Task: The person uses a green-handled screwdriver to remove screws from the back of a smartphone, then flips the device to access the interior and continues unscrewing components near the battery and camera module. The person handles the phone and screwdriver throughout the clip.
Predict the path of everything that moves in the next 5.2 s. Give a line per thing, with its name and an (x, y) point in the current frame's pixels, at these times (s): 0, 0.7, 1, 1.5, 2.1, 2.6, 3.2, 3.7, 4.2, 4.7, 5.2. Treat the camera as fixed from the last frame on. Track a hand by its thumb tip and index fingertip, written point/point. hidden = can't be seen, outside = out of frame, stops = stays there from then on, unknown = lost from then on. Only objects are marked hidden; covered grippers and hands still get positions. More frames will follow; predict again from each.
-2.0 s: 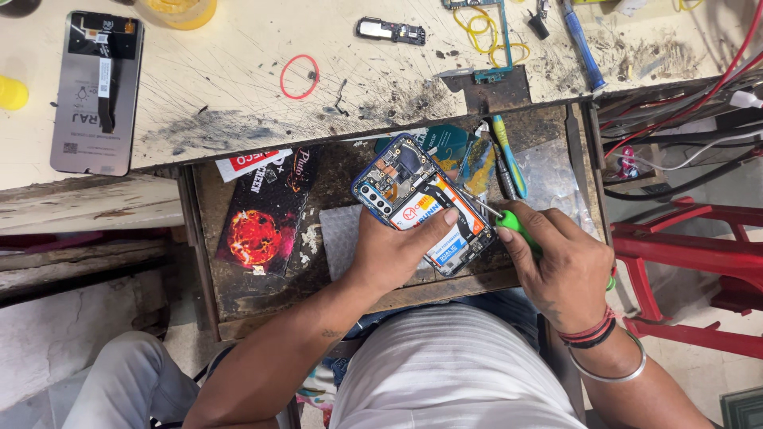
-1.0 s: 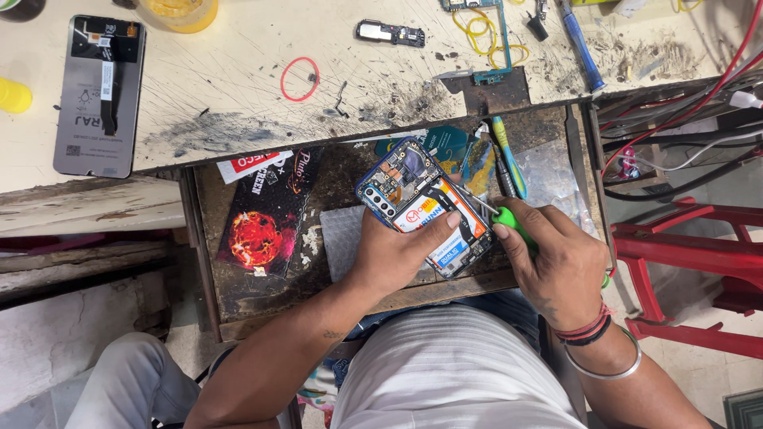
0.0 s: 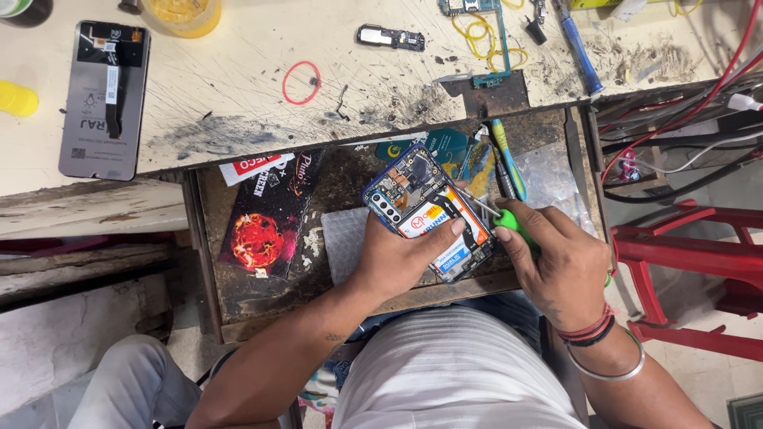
opened blue smartphone with exposed battery: (429, 213) (431, 215) (432, 216) (433, 218) (434, 219) (435, 220) (437, 222) (440, 224) (440, 227) (438, 235) (439, 243)
green-handled screwdriver: (513, 224) (511, 219) (511, 218) (510, 217) (509, 213) (509, 211) (510, 208) (515, 207) (520, 203) (536, 199) (549, 199)
left hand: (459, 226)/(456, 192) (462, 227)/(460, 208) (463, 228)/(461, 209) (464, 228)/(462, 209) (466, 231)/(463, 206) (466, 232)/(463, 209) (468, 236)/(467, 201) (469, 239)/(470, 200) (467, 242)/(469, 202) (463, 251)/(469, 216) (457, 265)/(466, 234)
right hand: (498, 227)/(506, 199) (496, 223)/(503, 194) (496, 221)/(504, 194) (496, 220)/(504, 193) (495, 215)/(505, 189) (493, 213)/(501, 187) (495, 211)/(503, 185) (501, 210)/(508, 182) (505, 208)/(515, 178) (523, 203)/(531, 173) (534, 207)/(541, 173)

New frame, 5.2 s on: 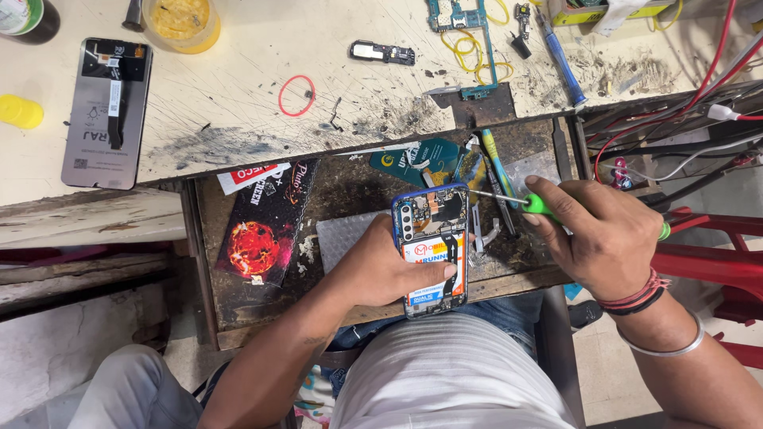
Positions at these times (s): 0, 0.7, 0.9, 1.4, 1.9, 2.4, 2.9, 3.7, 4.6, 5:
opened blue smartphone with exposed battery: (433, 250) (433, 259) (433, 260) (434, 264) (435, 267) (434, 269) (433, 270) (434, 272) stops
left hand: (451, 272)/(460, 242) (444, 285)/(458, 255) (444, 287)/(454, 260) (442, 292)/(456, 263) (440, 294)/(447, 268) (442, 298)/(450, 274) (441, 300)/(445, 276) stops

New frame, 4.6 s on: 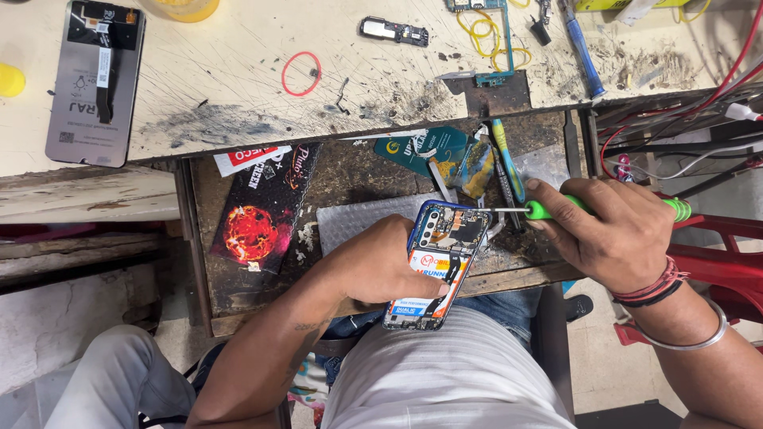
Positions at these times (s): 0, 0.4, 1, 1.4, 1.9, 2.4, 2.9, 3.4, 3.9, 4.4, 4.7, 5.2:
opened blue smartphone with exposed battery: (436, 265) (437, 266) (439, 268) (440, 269) (441, 269) (442, 269) (440, 266) (439, 261) (444, 275) (480, 210) (470, 162) (427, 146)
green-handled screwdriver: (544, 210) (541, 211) (535, 212) (533, 212) (530, 212) (526, 214) (524, 215) (518, 211) (522, 218) (590, 182) (569, 194) (536, 219)
left hand: (441, 296)/(441, 271) (441, 296)/(441, 272) (443, 299)/(443, 274) (443, 299)/(444, 275) (442, 300)/(441, 274) (444, 299)/(444, 273) (444, 296)/(443, 273) (444, 293)/(447, 270) (447, 305)/(450, 285) (422, 222)/(426, 235) (425, 226)/(450, 178) (458, 190)/(457, 162)
right hand: (533, 217)/(533, 187) (531, 219)/(529, 186) (525, 224)/(524, 188) (523, 222)/(523, 186) (519, 224)/(521, 187) (516, 225)/(516, 189) (512, 226)/(513, 190) (505, 222)/(507, 185) (494, 250)/(498, 199) (547, 199)/(547, 175) (529, 204)/(536, 187) (506, 230)/(512, 202)

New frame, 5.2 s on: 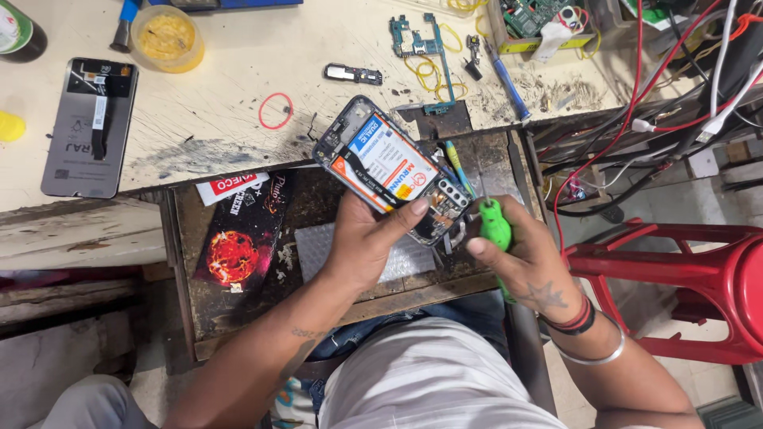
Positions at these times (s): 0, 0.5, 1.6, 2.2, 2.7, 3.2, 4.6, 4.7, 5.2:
opened blue smartphone with exposed battery: (392, 169) (359, 166) (357, 173) (365, 178) (367, 183) (367, 184) (377, 197) stops
green-handled screwdriver: (496, 229) (501, 233) (490, 240) (494, 243) (491, 243) (487, 240) (491, 233) (495, 236) (479, 240)
left hand: (423, 206)/(420, 182) (390, 201)/(388, 179) (391, 211)/(390, 190) (396, 218)/(395, 197) (395, 221)/(396, 201) (396, 224)/(396, 201) (403, 236)/(404, 215) stops
right hand: (470, 241)/(474, 215) (489, 237)/(493, 217) (479, 242)/(483, 223) (483, 247)/(488, 227) (478, 246)/(483, 225) (476, 244)/(479, 222) (479, 234)/(484, 218) (483, 238)/(486, 221) (466, 243)/(474, 221)

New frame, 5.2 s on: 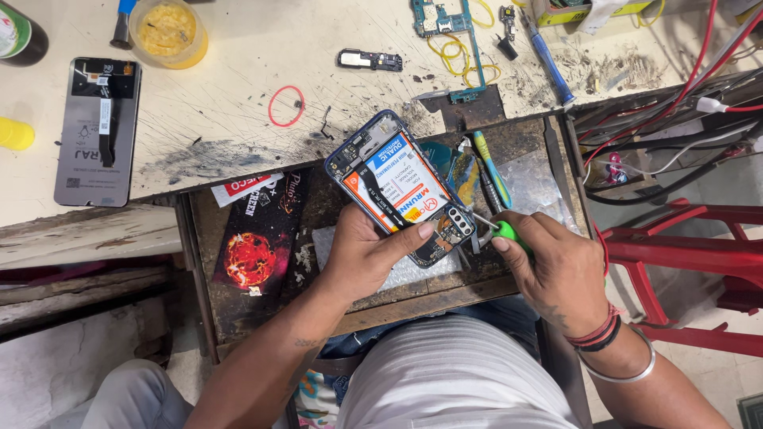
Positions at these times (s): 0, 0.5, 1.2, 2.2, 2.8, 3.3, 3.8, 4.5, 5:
opened blue smartphone with exposed battery: (399, 188) (405, 192) (409, 193) (414, 197) (420, 200) (422, 202) (423, 203) (430, 208) (434, 210)
green-handled screwdriver: (509, 235) (509, 231) (506, 225) (504, 218) (501, 210) (499, 203) (497, 198) (500, 190) (505, 184)
left hand: (429, 230)/(431, 209) (431, 232)/(435, 212) (434, 235)/(437, 216) (436, 238)/(441, 217) (442, 243)/(445, 220) (444, 244)/(450, 224) (445, 244)/(451, 224) (450, 249)/(457, 227) (454, 251)/(463, 228)
right hand: (495, 239)/(503, 215) (494, 235)/(501, 211) (493, 230)/(500, 208) (490, 223)/(498, 202) (489, 214)/(497, 193) (487, 206)/(496, 187) (485, 200)/(491, 182) (488, 191)/(495, 173) (492, 185)/(499, 165)

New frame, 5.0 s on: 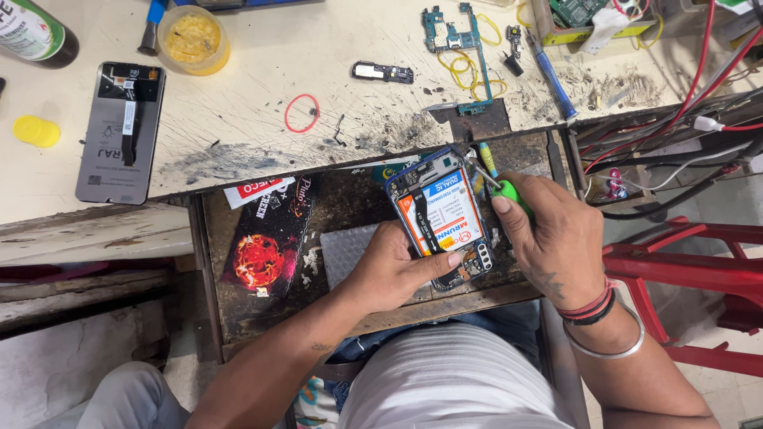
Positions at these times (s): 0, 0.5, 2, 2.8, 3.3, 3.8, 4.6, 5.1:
opened blue smartphone with exposed battery: (439, 218) (440, 223) (439, 264) (439, 269) stops
green-handled screwdriver: (509, 194) (518, 193) (549, 215) (543, 217) (539, 217) (535, 216) (528, 215) (525, 216)
left hand: (458, 259)/(467, 237) (451, 263)/(460, 241) (421, 297)/(432, 284) (421, 301)/(432, 290) (422, 304)/(433, 291) stops
right hand: (496, 195)/(503, 176) (506, 195)/(512, 176) (531, 223)/(541, 198) (527, 226)/(535, 201) (524, 229)/(531, 201) (518, 228)/(527, 201) (513, 228)/(521, 198) (509, 227)/(518, 198)

